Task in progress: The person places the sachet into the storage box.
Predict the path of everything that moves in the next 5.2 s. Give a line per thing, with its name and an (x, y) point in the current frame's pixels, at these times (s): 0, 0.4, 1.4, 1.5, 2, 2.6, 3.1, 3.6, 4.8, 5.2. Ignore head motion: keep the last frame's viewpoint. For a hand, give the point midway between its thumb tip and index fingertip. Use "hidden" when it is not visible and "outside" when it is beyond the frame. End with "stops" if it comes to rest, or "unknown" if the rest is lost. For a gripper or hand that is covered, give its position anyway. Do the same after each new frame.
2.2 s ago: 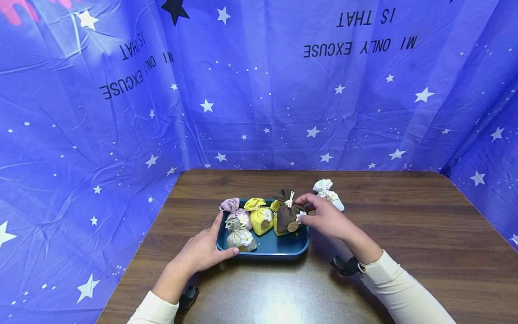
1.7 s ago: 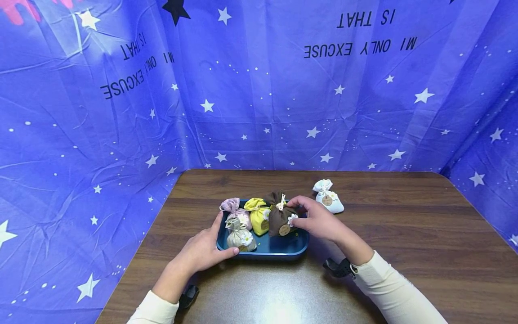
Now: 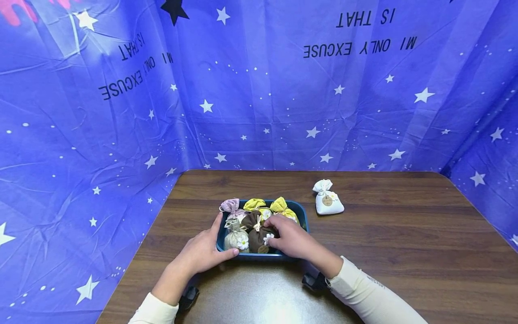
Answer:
right hand: (267, 236) (269, 235) (314, 197) (317, 196) (331, 195) (338, 196) (336, 196) (333, 196) stops

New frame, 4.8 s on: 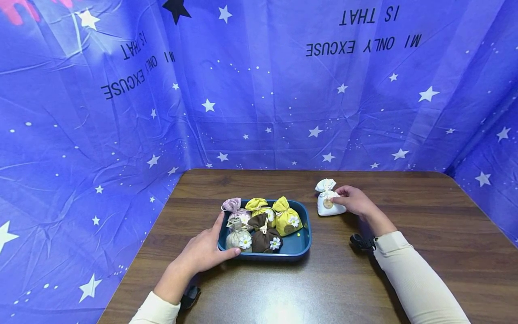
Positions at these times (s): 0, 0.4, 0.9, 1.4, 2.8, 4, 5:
white fabric sachet: (329, 200) (329, 200) (328, 200) (327, 200) (326, 200) (309, 210) (295, 218)
right hand: (334, 198) (334, 198) (333, 198) (332, 198) (331, 199) (315, 206) (299, 214)

